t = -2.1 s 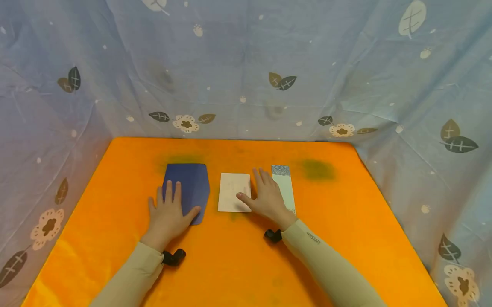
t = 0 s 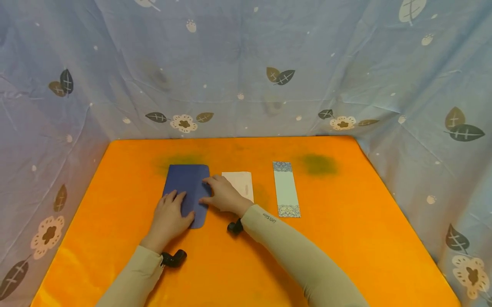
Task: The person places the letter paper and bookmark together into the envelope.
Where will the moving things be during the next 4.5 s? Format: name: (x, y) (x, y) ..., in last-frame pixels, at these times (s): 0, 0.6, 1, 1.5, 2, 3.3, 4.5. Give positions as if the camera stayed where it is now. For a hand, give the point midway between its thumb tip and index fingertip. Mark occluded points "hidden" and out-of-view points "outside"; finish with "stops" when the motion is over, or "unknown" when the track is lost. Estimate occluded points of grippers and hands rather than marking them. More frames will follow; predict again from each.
right hand: (201, 192) (200, 196) (199, 196) (193, 192) (191, 191) (242, 176) (246, 180)

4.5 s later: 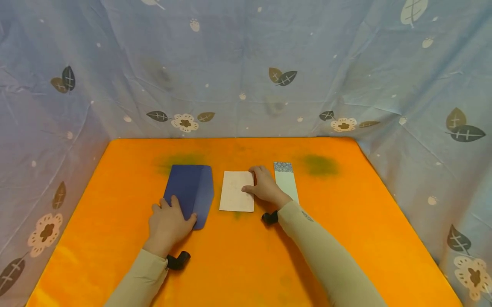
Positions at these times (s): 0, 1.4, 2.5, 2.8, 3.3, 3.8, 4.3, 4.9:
folded white letter paper: (238, 191) (234, 187) (214, 195) (214, 193) (217, 192) (212, 194) stops
right hand: (246, 180) (250, 171) (230, 175) (230, 180) (229, 184) (220, 187) (218, 187) (214, 188)

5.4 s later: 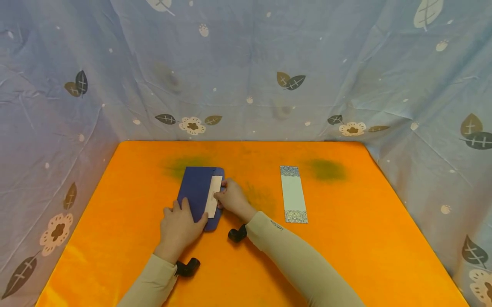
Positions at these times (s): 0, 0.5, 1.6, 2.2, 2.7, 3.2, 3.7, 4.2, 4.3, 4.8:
right hand: (217, 190) (214, 189) (210, 189) (225, 189) (253, 184) (278, 180) (289, 179) (294, 179) stops

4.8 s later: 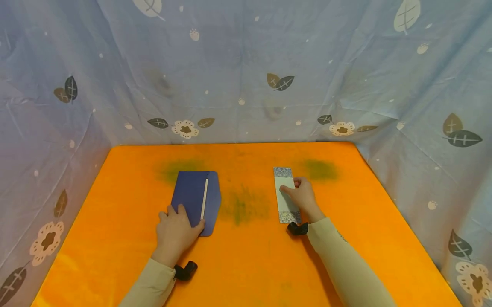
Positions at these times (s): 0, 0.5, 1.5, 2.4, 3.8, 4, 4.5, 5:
pale green bookmark with patterned ends: (285, 195) (284, 196) (283, 196) (290, 191) (250, 183) (246, 183) (235, 183) (232, 183)
right hand: (290, 183) (290, 184) (290, 188) (296, 180) (264, 175) (260, 177) (246, 178) (242, 178)

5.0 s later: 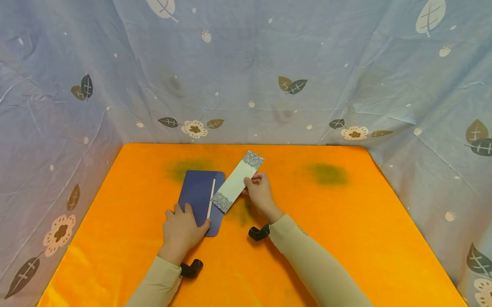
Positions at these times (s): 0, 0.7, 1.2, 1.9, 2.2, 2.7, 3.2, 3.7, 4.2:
pale green bookmark with patterned ends: (238, 182) (232, 186) (225, 193) (222, 200) (220, 201) (219, 203) (216, 203) stops
right hand: (249, 179) (243, 183) (235, 188) (232, 187) (231, 187) (229, 188) (225, 188) (219, 187) (218, 191)

